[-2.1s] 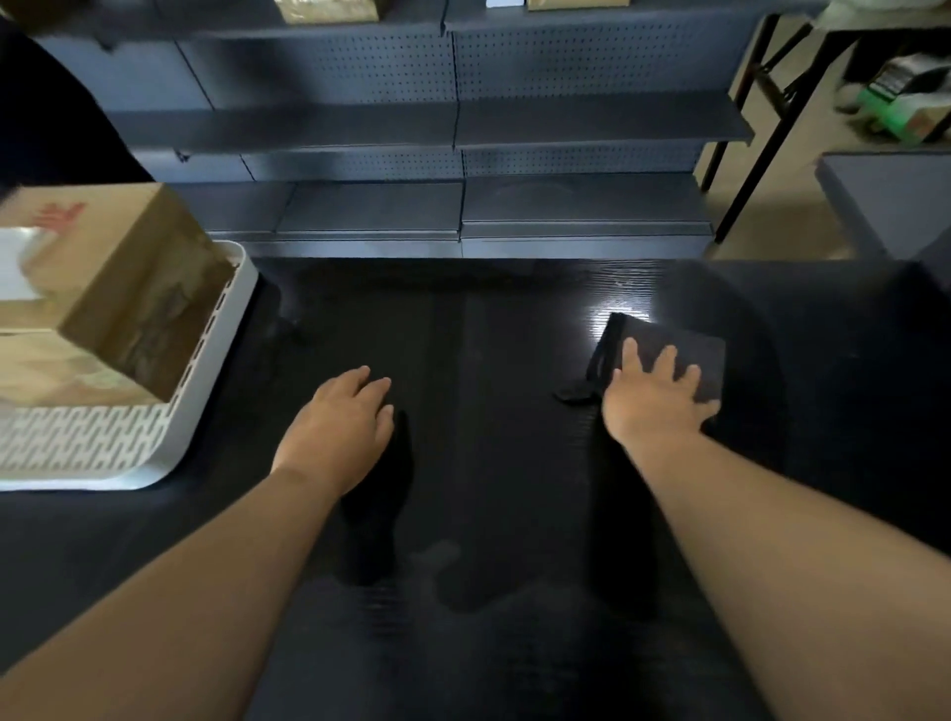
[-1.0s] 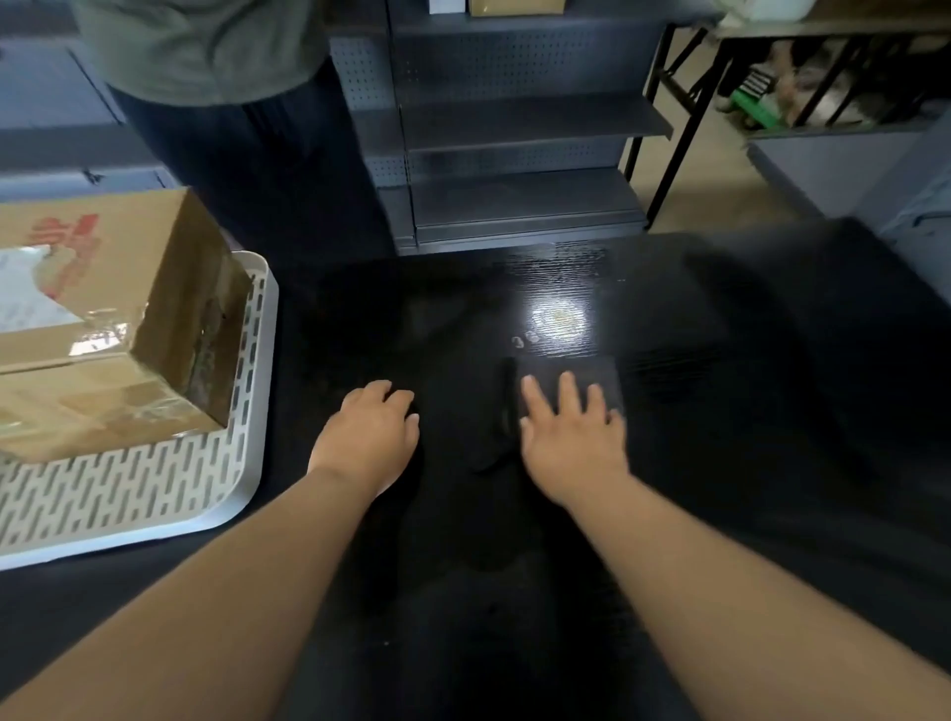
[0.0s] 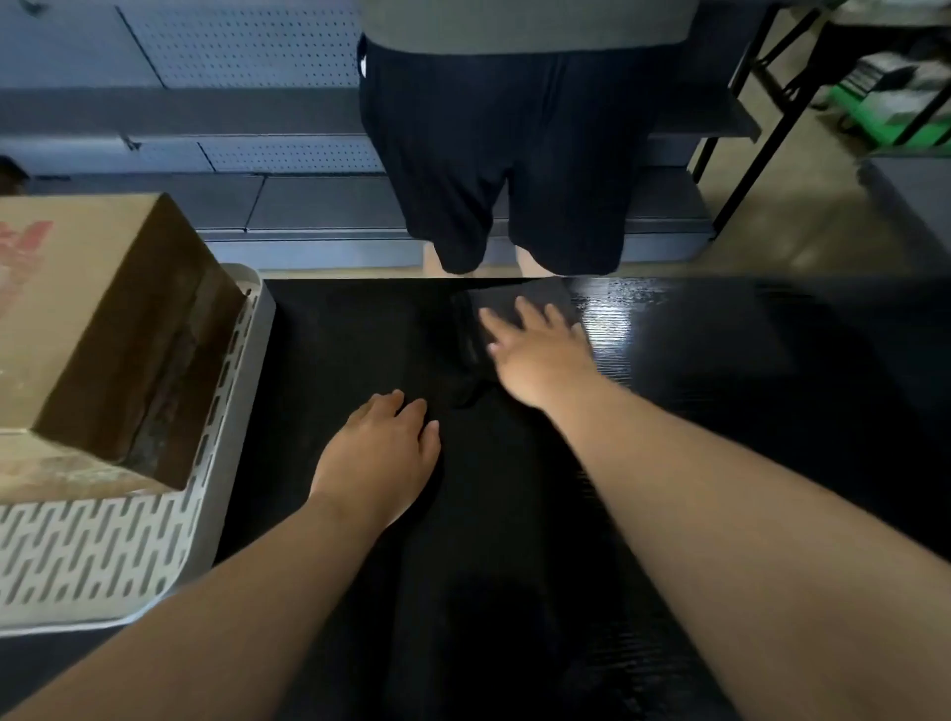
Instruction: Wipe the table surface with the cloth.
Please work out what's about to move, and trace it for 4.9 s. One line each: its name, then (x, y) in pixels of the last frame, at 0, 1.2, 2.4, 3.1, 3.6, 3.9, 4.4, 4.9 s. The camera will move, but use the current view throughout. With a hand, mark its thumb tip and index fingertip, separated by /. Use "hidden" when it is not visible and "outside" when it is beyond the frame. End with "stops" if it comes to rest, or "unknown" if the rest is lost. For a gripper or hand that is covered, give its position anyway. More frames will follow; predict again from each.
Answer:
dark gray cloth: (520, 327) (414, 358) (667, 550) (614, 617) (598, 465) (528, 409) (430, 417) (470, 325)
left hand: (436, 413)/(424, 385) (298, 413)/(309, 408) (339, 492)/(336, 493) (365, 495)/(359, 487) (372, 468)/(375, 425) (359, 422)/(362, 388) (334, 386)/(340, 373) (321, 417)/(319, 395)
right hand: (500, 340)/(493, 300) (378, 386)/(368, 339) (610, 575)/(620, 524) (518, 659)/(562, 579) (539, 484)/(568, 410) (493, 427)/(502, 375) (398, 458)/(378, 417) (433, 343)/(437, 301)

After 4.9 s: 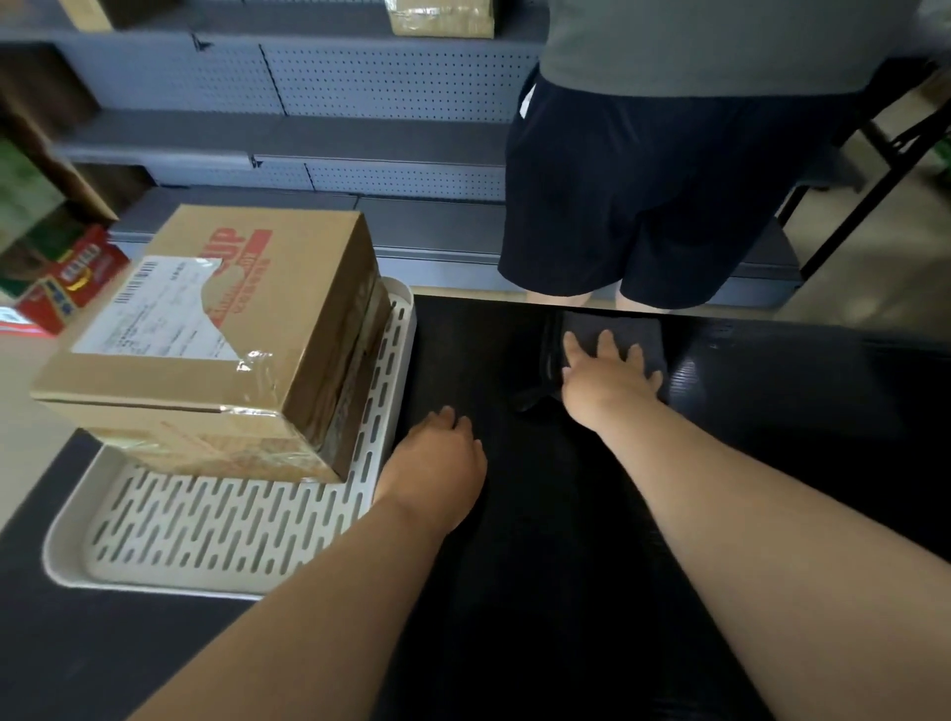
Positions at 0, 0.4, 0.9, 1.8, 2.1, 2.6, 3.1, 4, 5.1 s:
dark gray cloth: (605, 354) (538, 341) (583, 344) (640, 507) (603, 518) (719, 462) (709, 359) (914, 436) (766, 600)
left hand: (471, 428)/(461, 406) (473, 437)/(463, 403) (470, 444)/(461, 405) (470, 436)/(461, 404) (477, 425)/(469, 399) (545, 427)/(531, 404) (595, 417)/(578, 387) (584, 417)/(580, 393) (589, 477)/(579, 441)
right hand: (568, 368)/(570, 328) (520, 358)/(505, 321) (593, 370)/(541, 322) (598, 536)/(598, 460) (572, 547)/(557, 491) (680, 472)/(686, 423) (680, 377)/(670, 327) (851, 430)/(869, 396) (723, 647)/(698, 590)

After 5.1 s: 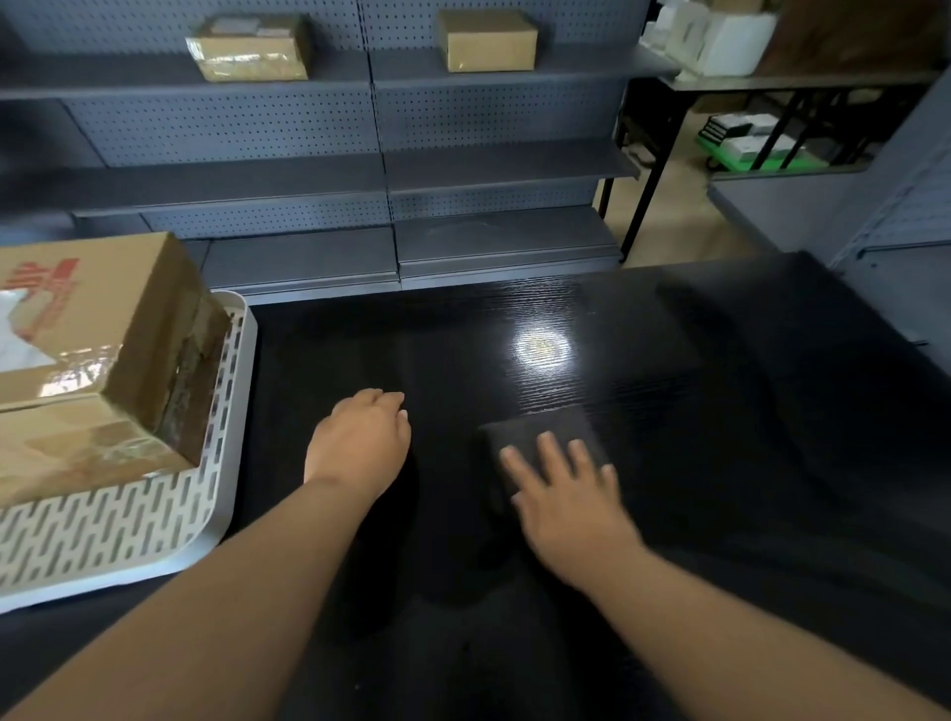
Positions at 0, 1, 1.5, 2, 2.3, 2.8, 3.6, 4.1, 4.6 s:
dark gray cloth: (547, 461) (666, 376) (646, 311) (639, 288) (679, 303) (642, 370) (348, 391) (349, 496) (690, 510)
left hand: (399, 404)/(395, 384) (562, 364)/(547, 347) (571, 360)/(546, 345) (574, 365)/(546, 346) (569, 373)/(545, 350) (439, 396)/(430, 386) (280, 399)/(290, 386) (281, 445)/(287, 440) (312, 550)/(308, 521)
right hand: (518, 500)/(509, 473) (638, 386)/(633, 350) (625, 323)/(617, 295) (622, 297)/(613, 274) (659, 312)/(653, 287) (609, 374)/(615, 343) (334, 424)/(309, 388) (330, 543)/(293, 505) (651, 522)/(653, 473)

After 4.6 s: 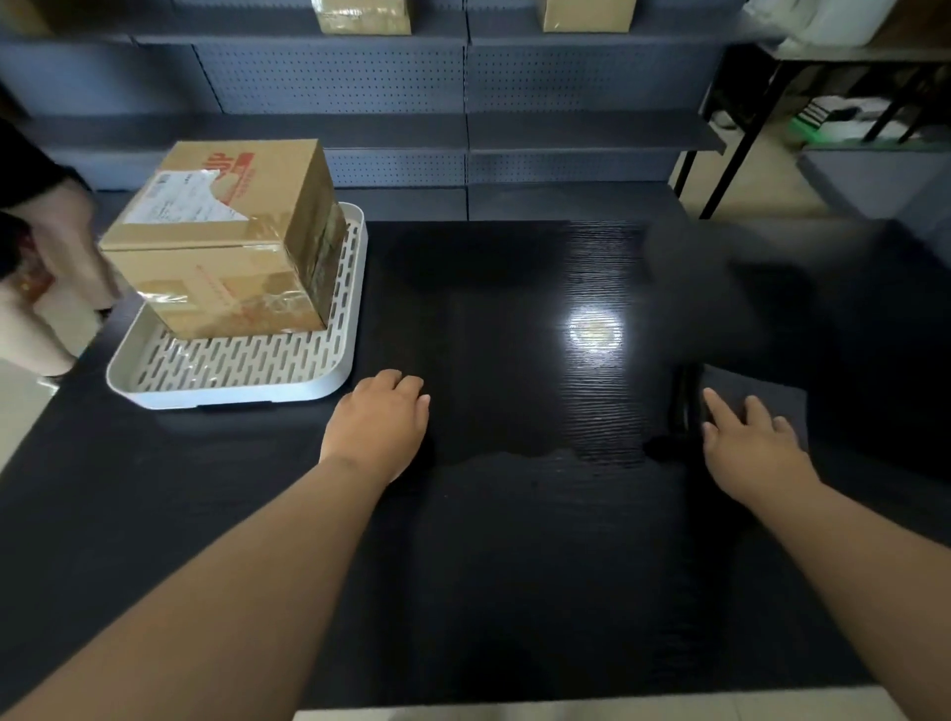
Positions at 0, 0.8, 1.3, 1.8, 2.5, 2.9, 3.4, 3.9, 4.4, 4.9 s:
dark gray cloth: (743, 416) (378, 482) (434, 470) (588, 439) (705, 349) (628, 320) (605, 298) (586, 244) (683, 243) (649, 308)
left hand: (422, 390)/(415, 377) (375, 380)/(385, 368) (385, 378)/(395, 358) (412, 377)/(415, 360) (473, 337)/(465, 323) (514, 319)/(501, 306) (524, 299)/(510, 286) (524, 309)/(506, 297) (526, 312)/(505, 297) (513, 280)/(505, 283)
right hand: (705, 422)/(711, 387) (350, 530)/(354, 507) (398, 492)/(412, 432) (544, 446)/(569, 399) (670, 349)/(688, 316) (612, 333)/(604, 300) (580, 324)/(577, 276) (562, 256)/(555, 230) (662, 251)/(661, 230) (609, 314)/(626, 280)

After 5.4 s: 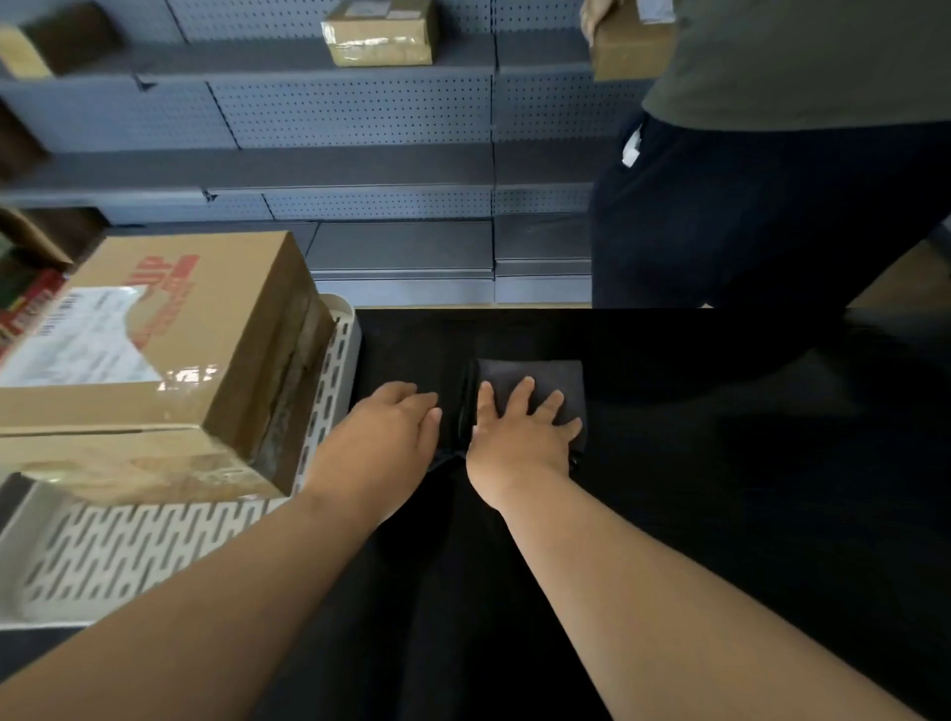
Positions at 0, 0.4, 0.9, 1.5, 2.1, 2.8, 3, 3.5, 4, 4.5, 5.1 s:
dark gray cloth: (523, 406) (450, 372) (533, 491) (543, 534) (644, 536) (567, 517) (621, 476) (638, 471) (555, 552) (683, 496) (648, 399)
left hand: (434, 398)/(434, 377) (387, 387)/(402, 367) (399, 416)/(407, 395) (407, 451)/(412, 433) (427, 481)/(425, 467) (441, 499)/(436, 471) (445, 498)/(437, 474) (423, 496)/(427, 486) (427, 491)/(422, 493) (420, 482)/(419, 493) (463, 458)/(455, 449)
right hand: (484, 439)/(487, 376) (408, 408)/(409, 362) (499, 535)/(497, 480) (502, 592)/(499, 529) (592, 537)/(619, 484) (530, 533)/(538, 471) (573, 485)/(591, 432) (587, 484)/(606, 431) (505, 599)/(511, 520) (636, 492)/(650, 442) (608, 400)/(634, 358)

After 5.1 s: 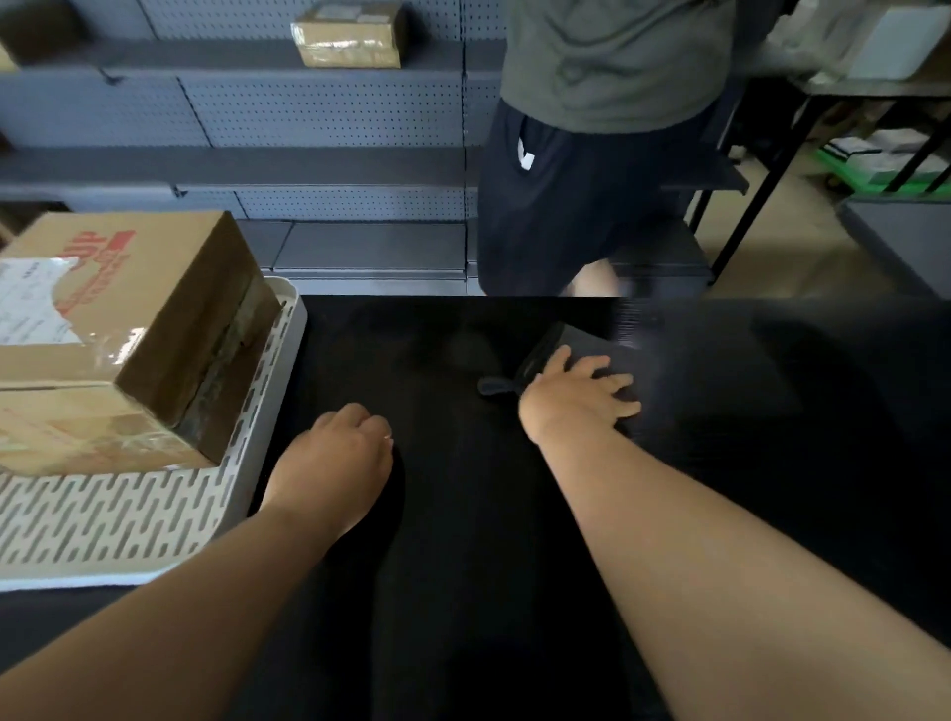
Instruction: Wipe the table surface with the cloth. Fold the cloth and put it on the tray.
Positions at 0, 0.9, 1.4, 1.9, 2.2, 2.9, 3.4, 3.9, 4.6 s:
dark gray cloth: (580, 379) (803, 474) (417, 621) outside outside outside outside outside outside
left hand: (392, 429)/(390, 423) (405, 503)/(398, 471) (145, 646)/(173, 604) outside (58, 685)/(90, 612) (67, 669)/(48, 655) outside outside outside
right hand: (542, 379)/(568, 341) (750, 468)/(766, 429) (368, 658)/(386, 557) outside/(86, 682) (145, 684)/(164, 598) (155, 628)/(166, 599) outside outside outside/(12, 717)

